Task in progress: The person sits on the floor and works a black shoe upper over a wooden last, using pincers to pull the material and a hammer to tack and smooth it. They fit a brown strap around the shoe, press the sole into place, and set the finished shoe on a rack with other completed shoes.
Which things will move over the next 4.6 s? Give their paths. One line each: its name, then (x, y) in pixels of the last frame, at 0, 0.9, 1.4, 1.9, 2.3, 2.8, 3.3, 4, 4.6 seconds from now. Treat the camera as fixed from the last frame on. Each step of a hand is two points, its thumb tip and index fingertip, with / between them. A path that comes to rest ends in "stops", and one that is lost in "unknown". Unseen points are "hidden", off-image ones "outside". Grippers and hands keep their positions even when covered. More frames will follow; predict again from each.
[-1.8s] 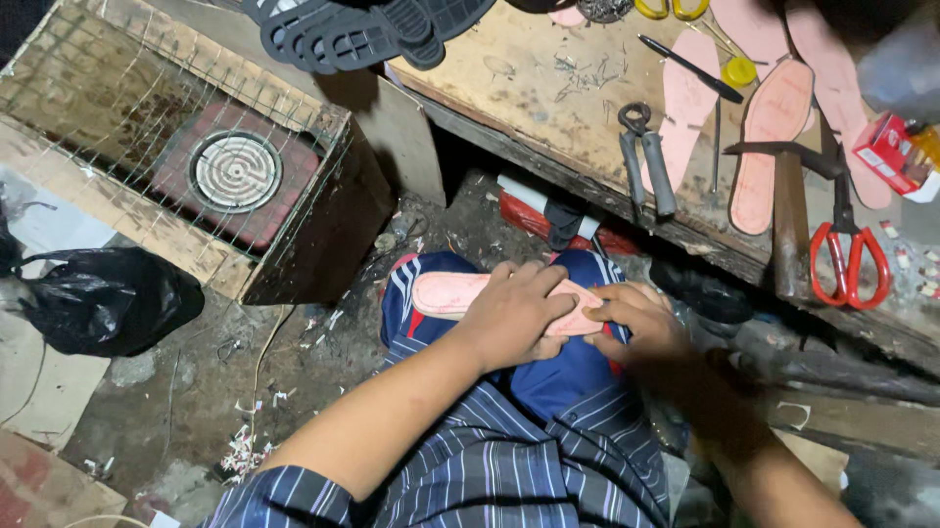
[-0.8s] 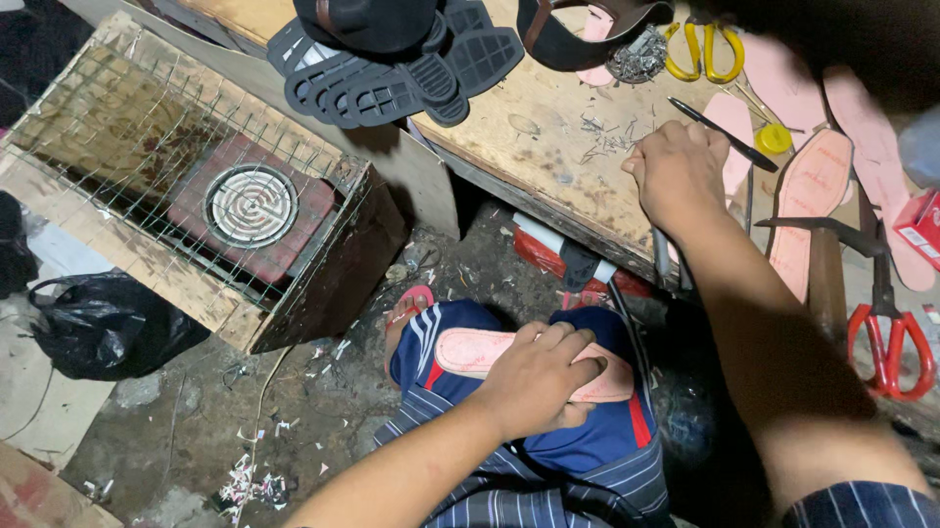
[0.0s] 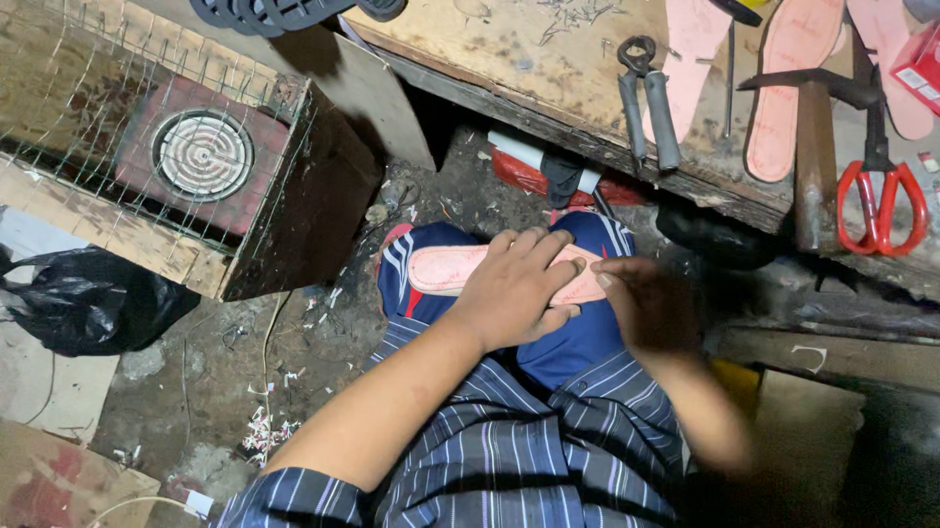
wooden-handled hammer: (814, 144) (814, 144) (808, 127) (658, 296) (638, 316) (653, 315) (653, 307) (639, 324) (653, 314)
left hand: (570, 315)/(575, 264) (576, 296)/(584, 278) (580, 290)/(576, 288) (586, 288)/(581, 285) (583, 290)/(578, 286) (590, 320)/(585, 274) (590, 316)/(585, 259) (594, 312)/(576, 262) (587, 310)/(571, 258)
right hand: (609, 275)/(604, 271) (598, 302)/(589, 282) (777, 204)/(832, 157) (681, 335)/(703, 294) (652, 367)/(677, 316) (655, 365)/(681, 314) (658, 362)/(680, 329) (634, 363)/(649, 331) (645, 364)/(659, 343)

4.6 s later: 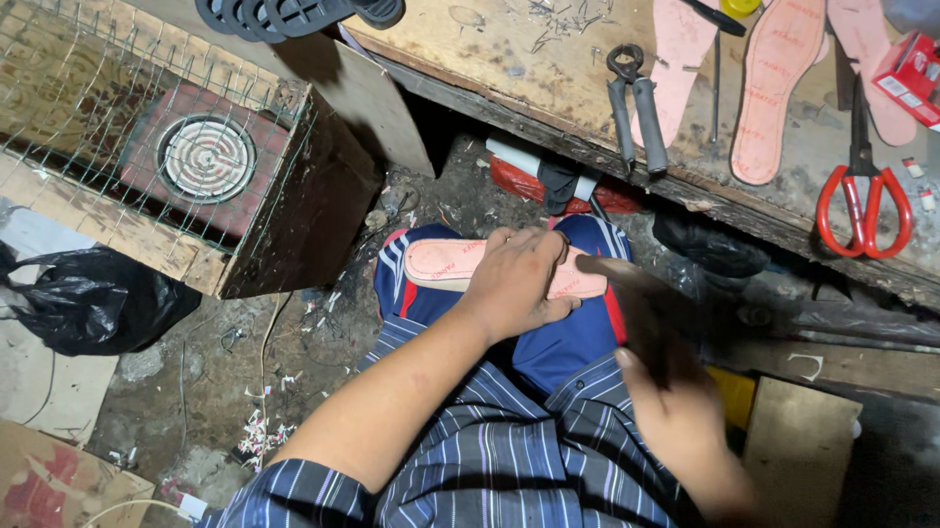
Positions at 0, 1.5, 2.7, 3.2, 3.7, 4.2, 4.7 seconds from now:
wooden shoe last with pink insole: (488, 265) (470, 306) (444, 251) (511, 299) (520, 300) stops
wooden-handled hammer: (637, 311) (867, 142) (607, 295) (878, 143) (848, 129) stops
left hand: (573, 307)/(557, 256) (436, 319)/(477, 283) (394, 240)/(434, 233) (477, 278)/(476, 273) outside/(428, 505) (266, 190)/(353, 170) (335, 192)/(439, 207)
right hand: (628, 358)/(642, 338) (849, 191)/(843, 193) (565, 343)/(588, 316) (859, 189)/(912, 179) (586, 106)/(602, 50) outside (462, 227)/(441, 205)

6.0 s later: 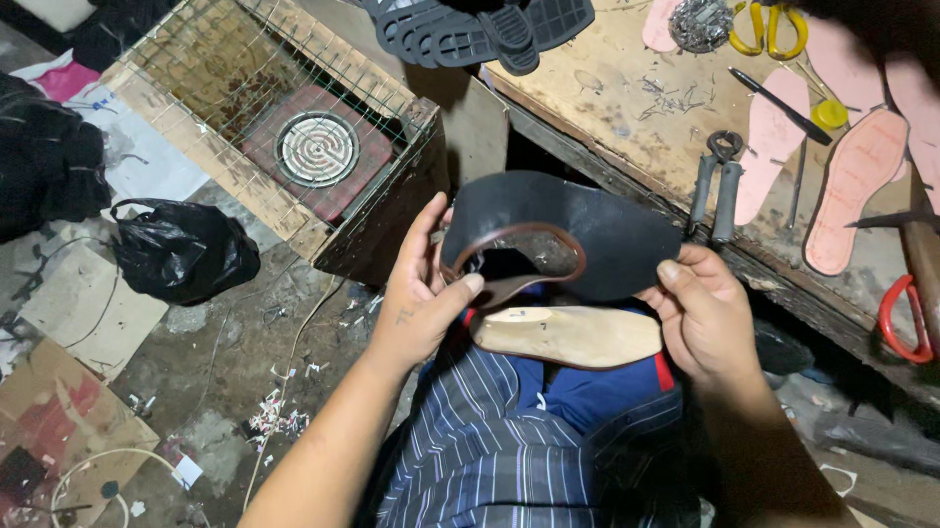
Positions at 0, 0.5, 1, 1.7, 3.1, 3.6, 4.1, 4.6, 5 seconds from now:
wooden shoe last with pink insole: (567, 334) (567, 334) (584, 344) (314, 93) (290, 94) stops
black shoe upper with brown trim: (566, 235) (562, 259) (689, 200) (661, 274) (198, 196) (215, 210) (202, 202) (206, 209) (193, 200)
left hand: (472, 283)/(443, 203) (461, 235)/(470, 245) (526, 368)/(521, 320) (329, 129)/(272, 90) (201, 290)/(223, 280) (252, 202)/(260, 213) (253, 191)/(261, 204) (250, 205)/(262, 219) (240, 199)/(245, 205)
right hand: (669, 266)/(664, 252) (654, 253)/(626, 248) (798, 241)/(782, 216) (809, 266)/(788, 221) (660, 319)/(674, 289) (671, 319)/(684, 305) stops

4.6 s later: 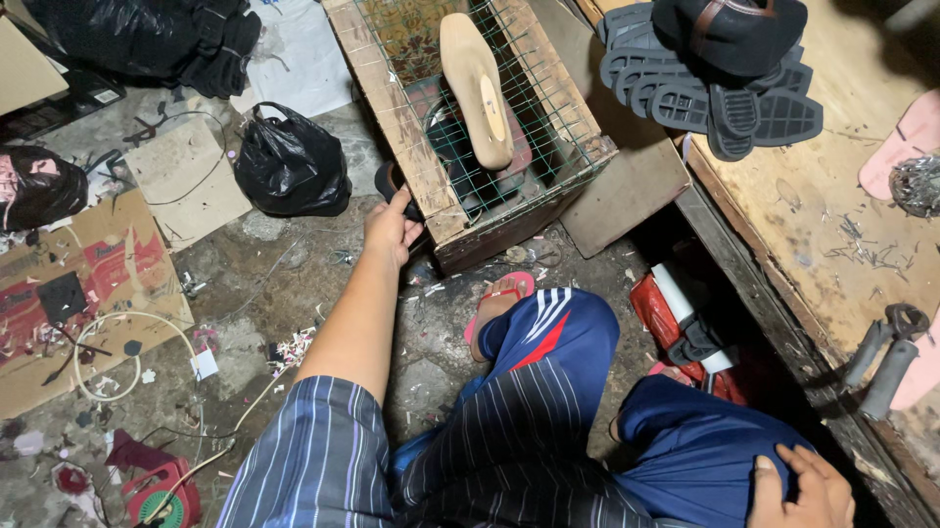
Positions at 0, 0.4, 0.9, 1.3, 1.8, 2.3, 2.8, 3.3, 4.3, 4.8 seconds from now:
black shoe upper with brown trim: (394, 183) (384, 170) (387, 160) (386, 186) (400, 185) (413, 201) (384, 171) (379, 182) (367, 210) (696, 390)
left hand: (407, 181)/(408, 196) (402, 172)/(399, 177) (410, 156)/(409, 161) (382, 177)/(381, 187) (395, 155)/(407, 175) (415, 152)/(425, 155) (378, 154)/(382, 164) (415, 133)/(411, 127) (302, 261)/(325, 231) (530, 318)/(543, 271)
right hand: (762, 472)/(777, 465) (761, 470)/(777, 466) (666, 394)/(687, 372) (523, 349)/(531, 325) (531, 345)/(535, 324) (535, 336)/(540, 316) (533, 343)/(536, 321) (536, 326)/(539, 313) (540, 340)/(547, 296) (799, 451)/(790, 429)

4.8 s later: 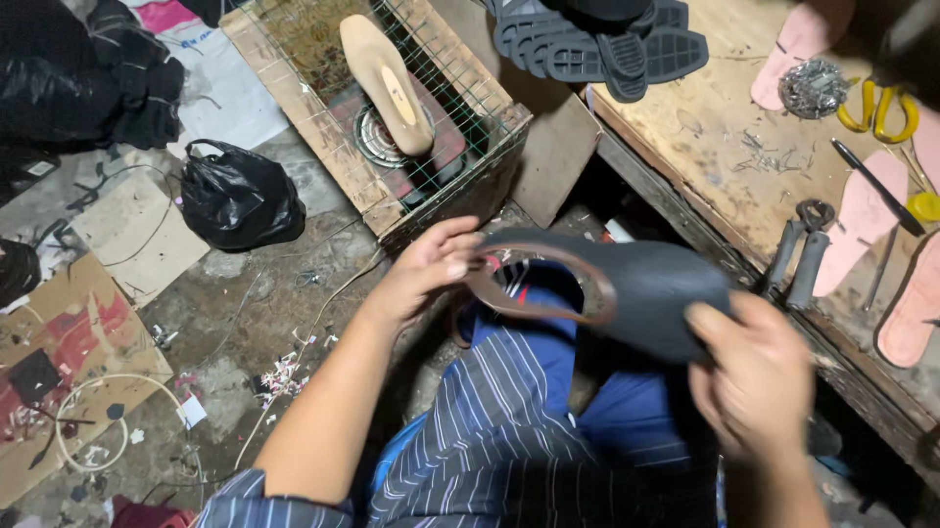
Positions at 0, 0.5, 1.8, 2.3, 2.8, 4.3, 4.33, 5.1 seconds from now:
wooden shoe last with pink insole: (386, 85) (383, 80) (645, 350) stops
black shoe upper with brown trim: (617, 290) (795, 398) (806, 373) (693, 350) (672, 370) stops
left hand: (458, 262)/(468, 221) (407, 92)/(392, 91) (625, 366)/(646, 314) (580, 307)/(579, 297) (570, 309)/(561, 320) (566, 318)/(570, 308) (566, 316)/(569, 308) (563, 314)/(564, 315)
right hand: (710, 320)/(702, 304) (881, 437)/(869, 427) (903, 443)/(911, 429) (791, 391)/(782, 379) (740, 394)/(741, 394) stops

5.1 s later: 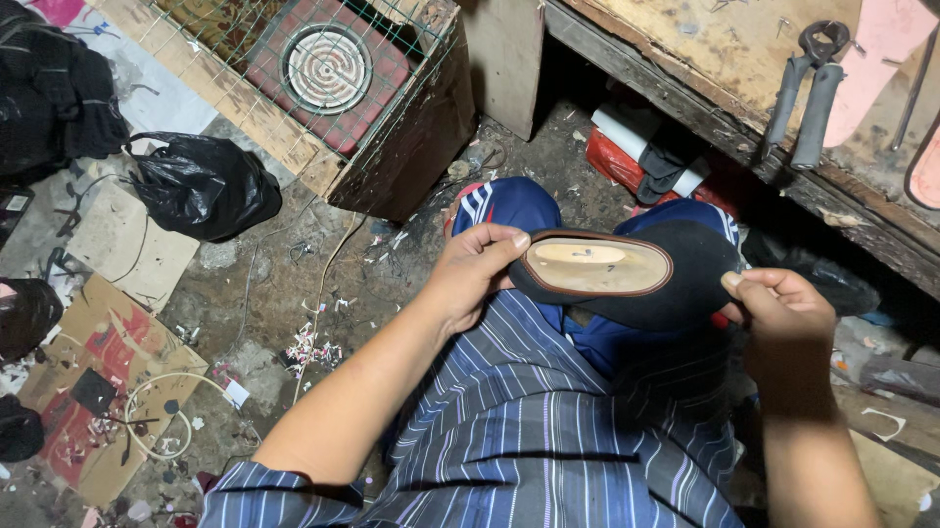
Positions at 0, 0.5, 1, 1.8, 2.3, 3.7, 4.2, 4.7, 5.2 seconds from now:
wooden shoe last with pink insole: (605, 268) (659, 304) (635, 424) (533, 237) (526, 239) (570, 335) (493, 200) (491, 207) (490, 212)
black shoe upper with brown trim: (654, 274) (697, 273) (660, 287) (530, 224) (526, 224) (584, 243) (511, 222) stops
left hand: (520, 240)/(524, 240) (545, 323)/(564, 280) (715, 232)/(706, 211) (498, 112)/(508, 128) (479, 135)/(493, 143) (623, 173)/(611, 171) (470, 125)/(485, 136) (464, 140)/(481, 143) (445, 143)/(469, 142)
right hand: (739, 279)/(740, 278) (826, 232)/(822, 230) (711, 171)/(711, 141) (615, 291)/(606, 261) (562, 325)/(589, 264) (617, 112)/(605, 136) (576, 293)/(561, 291) (567, 290)/(571, 288) (574, 281)/(587, 283)

